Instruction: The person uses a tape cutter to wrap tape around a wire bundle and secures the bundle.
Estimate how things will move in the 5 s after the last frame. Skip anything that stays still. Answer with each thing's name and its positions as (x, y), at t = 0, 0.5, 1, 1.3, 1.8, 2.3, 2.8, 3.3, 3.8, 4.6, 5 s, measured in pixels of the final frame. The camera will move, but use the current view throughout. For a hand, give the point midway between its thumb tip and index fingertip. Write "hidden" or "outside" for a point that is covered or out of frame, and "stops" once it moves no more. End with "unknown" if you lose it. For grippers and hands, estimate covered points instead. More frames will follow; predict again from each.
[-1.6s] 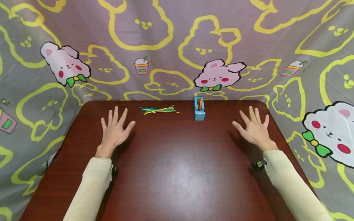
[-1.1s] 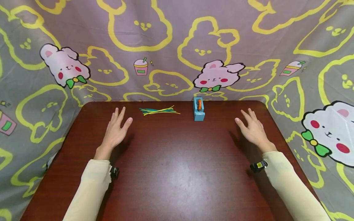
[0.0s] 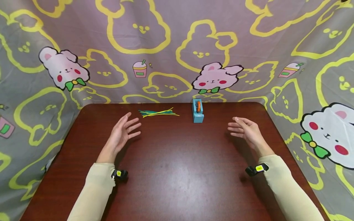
left hand: (129, 114) (141, 115) (161, 111) (170, 109) (186, 110) (194, 110) stops
right hand: (234, 119) (231, 121) (223, 120) (219, 120) (213, 118) (207, 114) (203, 114) (200, 114) stops

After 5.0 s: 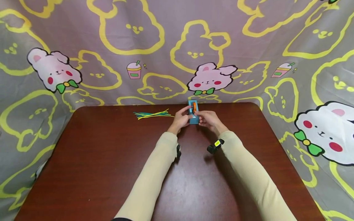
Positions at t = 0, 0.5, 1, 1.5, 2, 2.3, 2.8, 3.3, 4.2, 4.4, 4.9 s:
strip of clear tape: hidden hidden hidden hidden hidden (195, 115) (196, 117) (196, 117) (196, 121) stops
right hand: (195, 113) (195, 113) (195, 115) (195, 116) (196, 117) (196, 118) (196, 120) (196, 122) (197, 127) stops

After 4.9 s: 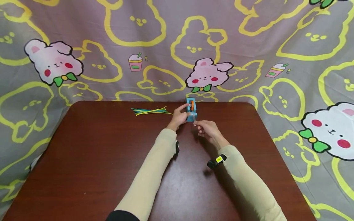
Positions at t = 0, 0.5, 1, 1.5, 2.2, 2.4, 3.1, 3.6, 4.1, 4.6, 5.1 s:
strip of clear tape: (194, 117) (195, 117) (195, 119) (196, 120) (196, 121) (195, 121) (196, 122) (196, 124) (196, 125) (196, 126) (195, 129)
right hand: (195, 123) (195, 124) (196, 126) (196, 128) (197, 130) (197, 131) (198, 133) (198, 135) (198, 137) (198, 141) (198, 144)

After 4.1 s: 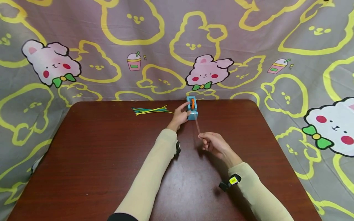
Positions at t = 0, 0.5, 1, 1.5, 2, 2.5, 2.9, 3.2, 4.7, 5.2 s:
left hand: (190, 106) (190, 106) (189, 107) (190, 106) (190, 107) (188, 105) (181, 107) (171, 106) (148, 110) (149, 110)
right hand: (199, 137) (199, 140) (199, 143) (199, 145) (199, 145) (199, 145) (197, 146) stops

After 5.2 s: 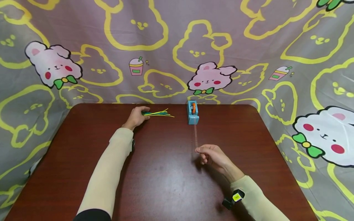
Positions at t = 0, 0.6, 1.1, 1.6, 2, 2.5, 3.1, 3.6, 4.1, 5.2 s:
yellow and green wire bundle: (152, 114) (151, 115) (152, 114) (152, 114) (152, 114) (151, 114) (150, 114) (149, 115) (151, 116) (165, 127)
strip of clear tape: (196, 134) (196, 135) (196, 135) (196, 135) (196, 134) (196, 134) (196, 134) (197, 134) (198, 133) (203, 132)
left hand: (149, 113) (150, 115) (150, 115) (150, 116) (151, 116) (150, 116) (149, 116) (147, 118) (151, 117) (163, 129)
right hand: (196, 151) (196, 151) (196, 151) (196, 151) (196, 151) (196, 151) (195, 151) (196, 151) (197, 150) (204, 147)

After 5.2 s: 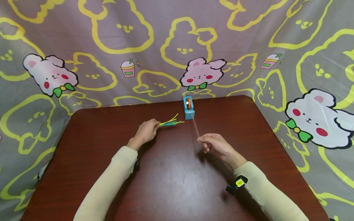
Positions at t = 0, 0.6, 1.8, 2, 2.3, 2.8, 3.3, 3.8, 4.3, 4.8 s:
yellow and green wire bundle: (161, 125) (171, 131) (188, 137) (190, 136) (191, 136) (194, 137) stops
left hand: (160, 126) (168, 134) (186, 140) (187, 140) (188, 140) (191, 142) stops

